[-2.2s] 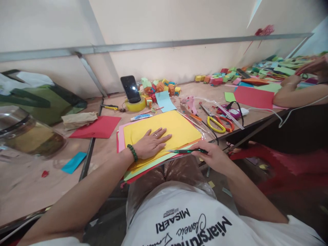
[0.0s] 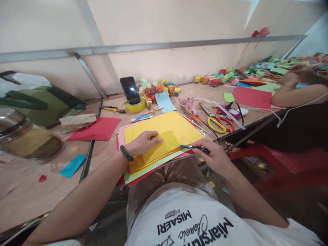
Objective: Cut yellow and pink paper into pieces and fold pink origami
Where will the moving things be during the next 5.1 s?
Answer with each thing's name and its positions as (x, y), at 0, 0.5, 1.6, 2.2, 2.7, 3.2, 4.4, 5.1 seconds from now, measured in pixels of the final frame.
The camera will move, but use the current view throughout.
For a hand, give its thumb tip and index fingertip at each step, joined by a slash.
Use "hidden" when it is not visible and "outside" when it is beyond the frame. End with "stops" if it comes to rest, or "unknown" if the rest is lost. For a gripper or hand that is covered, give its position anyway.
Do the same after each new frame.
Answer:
green craft knife: (195, 148) (184, 157) (164, 163) (195, 124) (191, 127) stops
notched yellow paper offcut: (152, 150) (152, 150) (152, 150) (152, 150) (142, 138) (127, 132) (117, 135) (116, 134)
large yellow paper piece: (163, 146) (163, 146) (163, 146) (163, 146) (160, 138) (155, 140) stops
left hand: (163, 139)/(154, 142) (158, 144)/(164, 136) (158, 145)/(164, 137) (160, 152)/(153, 136) (150, 136)/(146, 134) (129, 125)/(123, 118) (132, 127)/(129, 124) (152, 148)/(146, 152)
right hand: (194, 149)/(191, 149) (187, 156)/(185, 156) (175, 161)/(172, 162) (202, 129)/(197, 127) (181, 141)/(177, 137) (172, 150)/(169, 143) (180, 147)/(178, 151) (170, 132)/(170, 125)

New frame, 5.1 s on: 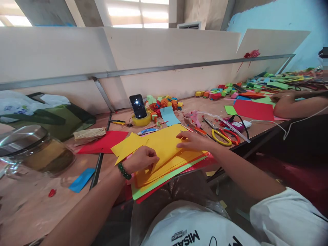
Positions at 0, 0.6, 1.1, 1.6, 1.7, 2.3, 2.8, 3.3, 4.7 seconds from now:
large yellow paper piece: (164, 154) (158, 157) (155, 165) (168, 151) (169, 150) (171, 149) (171, 149) (169, 151) (166, 162)
left hand: (161, 161)/(155, 165) (159, 163)/(154, 168) (159, 146)/(154, 149) (164, 148)/(159, 152) (165, 148)/(162, 151) (164, 149)/(164, 153) (164, 149)/(160, 157) (162, 147)/(153, 160) (162, 149)/(149, 157)
right hand: (177, 145)/(176, 138) (163, 146)/(166, 141) (158, 142)/(160, 141) (163, 146)/(166, 135) (165, 145)/(169, 135) (166, 145)/(172, 135) (166, 146)/(172, 136) (166, 145)/(172, 134) (209, 125)/(202, 121)

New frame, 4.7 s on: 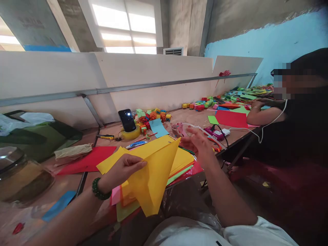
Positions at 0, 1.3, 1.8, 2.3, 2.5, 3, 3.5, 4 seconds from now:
large yellow paper piece: (153, 175) (155, 183) (155, 185) (154, 185) (154, 182) (157, 181) (157, 183) (156, 185)
left hand: (147, 163)/(135, 171) (151, 170)/(148, 176) (151, 173)/(148, 179) (149, 170)/(147, 175) (149, 169)/(146, 174) (152, 170)/(145, 177) (150, 172)/(145, 178) (151, 173)/(145, 179)
right hand: (187, 137)/(183, 133) (176, 152)/(180, 137) (177, 154)/(182, 138) (187, 143)/(188, 134) (185, 144)/(185, 136) (175, 158)/(178, 142) (176, 156)/(179, 142) (181, 151)/(183, 138)

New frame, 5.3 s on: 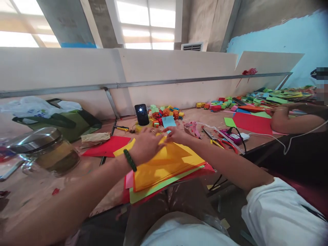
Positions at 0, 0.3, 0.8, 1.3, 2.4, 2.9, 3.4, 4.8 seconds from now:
large yellow paper piece: (160, 162) (161, 159) (161, 159) (163, 162) (166, 163) (165, 161) (164, 162) (154, 157)
left hand: (167, 149)/(165, 141) (179, 183)/(172, 160) (178, 187)/(173, 163) (178, 190)/(173, 164) (162, 189)/(153, 166) (156, 187)/(149, 166) (161, 188)/(151, 166) (145, 176)/(138, 154)
right hand: (165, 143)/(162, 134) (167, 149)/(165, 139) (167, 148)/(166, 138) (179, 165)/(176, 167) (193, 166)/(187, 169) (191, 165)/(186, 169) (165, 171)/(163, 171) (163, 148)/(168, 147)

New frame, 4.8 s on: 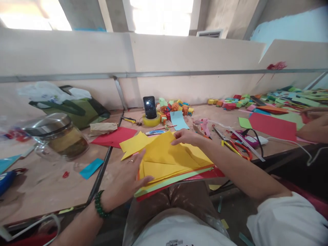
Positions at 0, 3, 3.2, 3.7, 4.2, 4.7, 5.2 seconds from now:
large yellow paper piece: (160, 152) hidden (170, 153) (164, 152) (164, 162) (166, 157) (166, 158)
right hand: (169, 144)/(175, 143) (208, 157)/(205, 149) (188, 167)/(180, 151) (185, 150)/(179, 152) (184, 168)/(178, 170) (179, 159)/(180, 154) (180, 162)/(179, 147)

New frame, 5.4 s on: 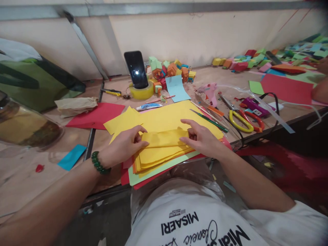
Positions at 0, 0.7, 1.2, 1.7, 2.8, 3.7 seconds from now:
green craft knife: (210, 121) (210, 121) (210, 121) (210, 121) (210, 121) (209, 129)
left hand: (148, 141)/(146, 136) (147, 142)/(147, 129) (148, 147)/(163, 147) (136, 151)/(148, 153) unknown
right hand: (181, 138)/(179, 122) (183, 141)/(179, 123) (178, 147)/(167, 149) (192, 148)/(186, 154) (205, 143)/(194, 145) (223, 133)/(216, 135)

